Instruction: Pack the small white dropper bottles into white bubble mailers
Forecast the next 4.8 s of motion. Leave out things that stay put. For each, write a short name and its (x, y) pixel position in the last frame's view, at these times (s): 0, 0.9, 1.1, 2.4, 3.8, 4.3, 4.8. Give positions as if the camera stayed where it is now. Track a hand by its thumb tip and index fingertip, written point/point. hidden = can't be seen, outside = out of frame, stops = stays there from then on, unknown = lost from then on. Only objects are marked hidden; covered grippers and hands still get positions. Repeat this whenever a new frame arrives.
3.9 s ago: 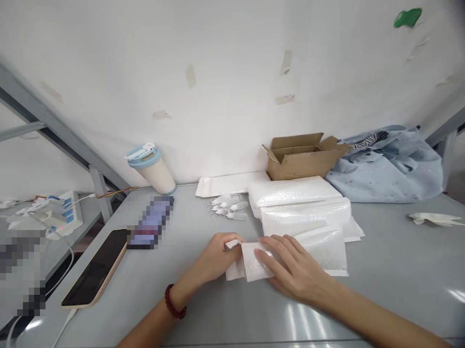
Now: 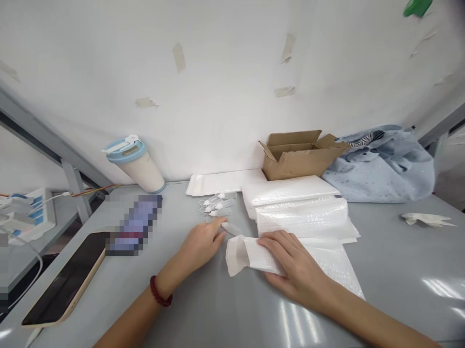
white bubble mailer: (296, 263) (296, 259) (296, 261) (310, 265) (310, 222) stops
white bubble mailer: (222, 182) (222, 182) (222, 182) (222, 182) (222, 182) (223, 183) (235, 196)
small white dropper bottle: (231, 228) (227, 227) (220, 223) stops
left hand: (223, 229)/(227, 223) (222, 235)/(218, 237) (214, 228)/(213, 228) (246, 254)/(258, 251) (209, 202)/(210, 204) (200, 183)/(198, 181) unknown
right hand: (271, 263)/(258, 244) (269, 259)/(257, 239) (271, 259)/(258, 239) (306, 294)/(275, 274) unknown

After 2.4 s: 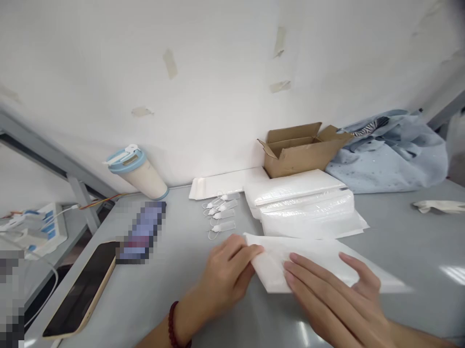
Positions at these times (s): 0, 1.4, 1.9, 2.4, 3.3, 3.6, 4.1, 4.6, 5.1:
white bubble mailer: (320, 264) (316, 219) stops
white bubble mailer: (224, 184) (224, 184) (226, 184) (240, 198) (297, 253) (295, 258) (299, 255) (301, 251) (300, 250)
left hand: (252, 256)/(265, 253) (212, 206)/(214, 208) (202, 187)/(200, 184) unknown

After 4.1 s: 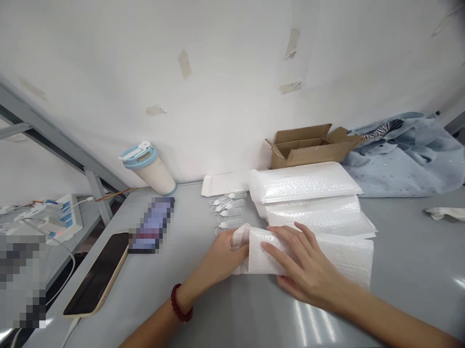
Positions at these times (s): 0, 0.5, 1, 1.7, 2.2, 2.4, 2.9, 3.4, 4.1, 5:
white bubble mailer: (305, 253) (307, 250) (306, 248) (303, 253) (303, 252) (304, 251) (304, 254) (303, 254) (303, 258) (300, 233)
small white dropper bottle: hidden hidden (234, 205) (229, 205) (228, 207) (230, 220) hidden hidden hidden hidden
left hand: (256, 245)/(258, 252) (222, 230)/(222, 231) (223, 227)/(224, 236) (219, 215)/(222, 211) (211, 207)/(213, 212) (215, 215)/(214, 223) (245, 242)/(248, 254) (221, 219)/(225, 219) (261, 249)/(253, 256) (246, 233)/(244, 249)
right hand: (282, 264)/(264, 245) (289, 248)/(273, 236) (287, 249)/(273, 234) (285, 256)/(270, 241) (285, 253)/(270, 237) (283, 252)/(270, 234) (283, 257)/(268, 238) (285, 256)/(269, 239) (287, 260)/(266, 244) (287, 245)/(265, 233)

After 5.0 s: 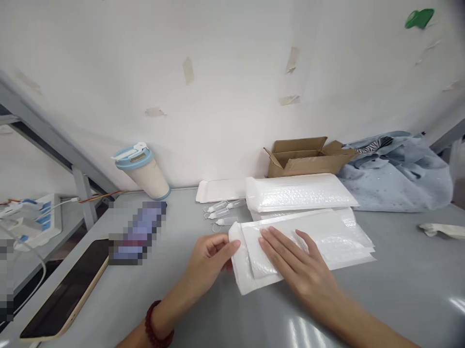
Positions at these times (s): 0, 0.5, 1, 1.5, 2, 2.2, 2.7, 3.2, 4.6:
white bubble mailer: (298, 247) (313, 255) (326, 227) (320, 236) (326, 232) (325, 232) (325, 232) (325, 232) hidden
white bubble mailer: (224, 190) (224, 190) (224, 190) (224, 190) (224, 190) (224, 190) (227, 190) (220, 179) (310, 269)
left hand: (241, 245)/(238, 263) (242, 264)/(261, 248) (261, 218)/(266, 220) (298, 244)/(292, 254) (266, 216)/(262, 232) (232, 202)/(229, 201) (219, 201)/(218, 194) (184, 194)/(186, 198) (259, 277)/(257, 279)
right hand: (284, 260)/(261, 245) (301, 269)/(274, 256) (328, 248)/(326, 255) (316, 225)/(301, 221) (308, 225)/(301, 223) (309, 226)/(300, 222) (304, 230)/(295, 226) (300, 237)/(293, 230) (270, 289)/(260, 250)

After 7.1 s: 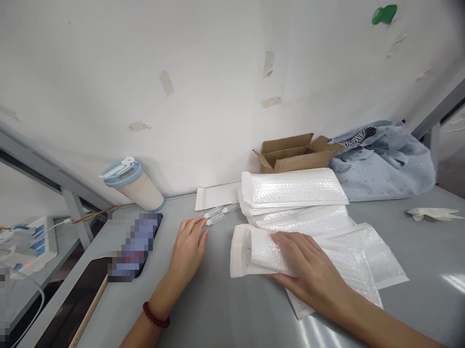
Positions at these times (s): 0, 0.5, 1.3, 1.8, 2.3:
white bubble mailer: (304, 262) (302, 261) (304, 270) (304, 270) (297, 276)
left hand: (207, 228)/(212, 222) (206, 228)/(209, 229) (241, 268)/(251, 277) (235, 255)/(242, 257) (252, 286)/(248, 289)
right hand: (275, 263)/(273, 240) (271, 265)/(271, 238) (273, 269)/(264, 251) (281, 269)/(266, 253) (279, 280)/(265, 263)

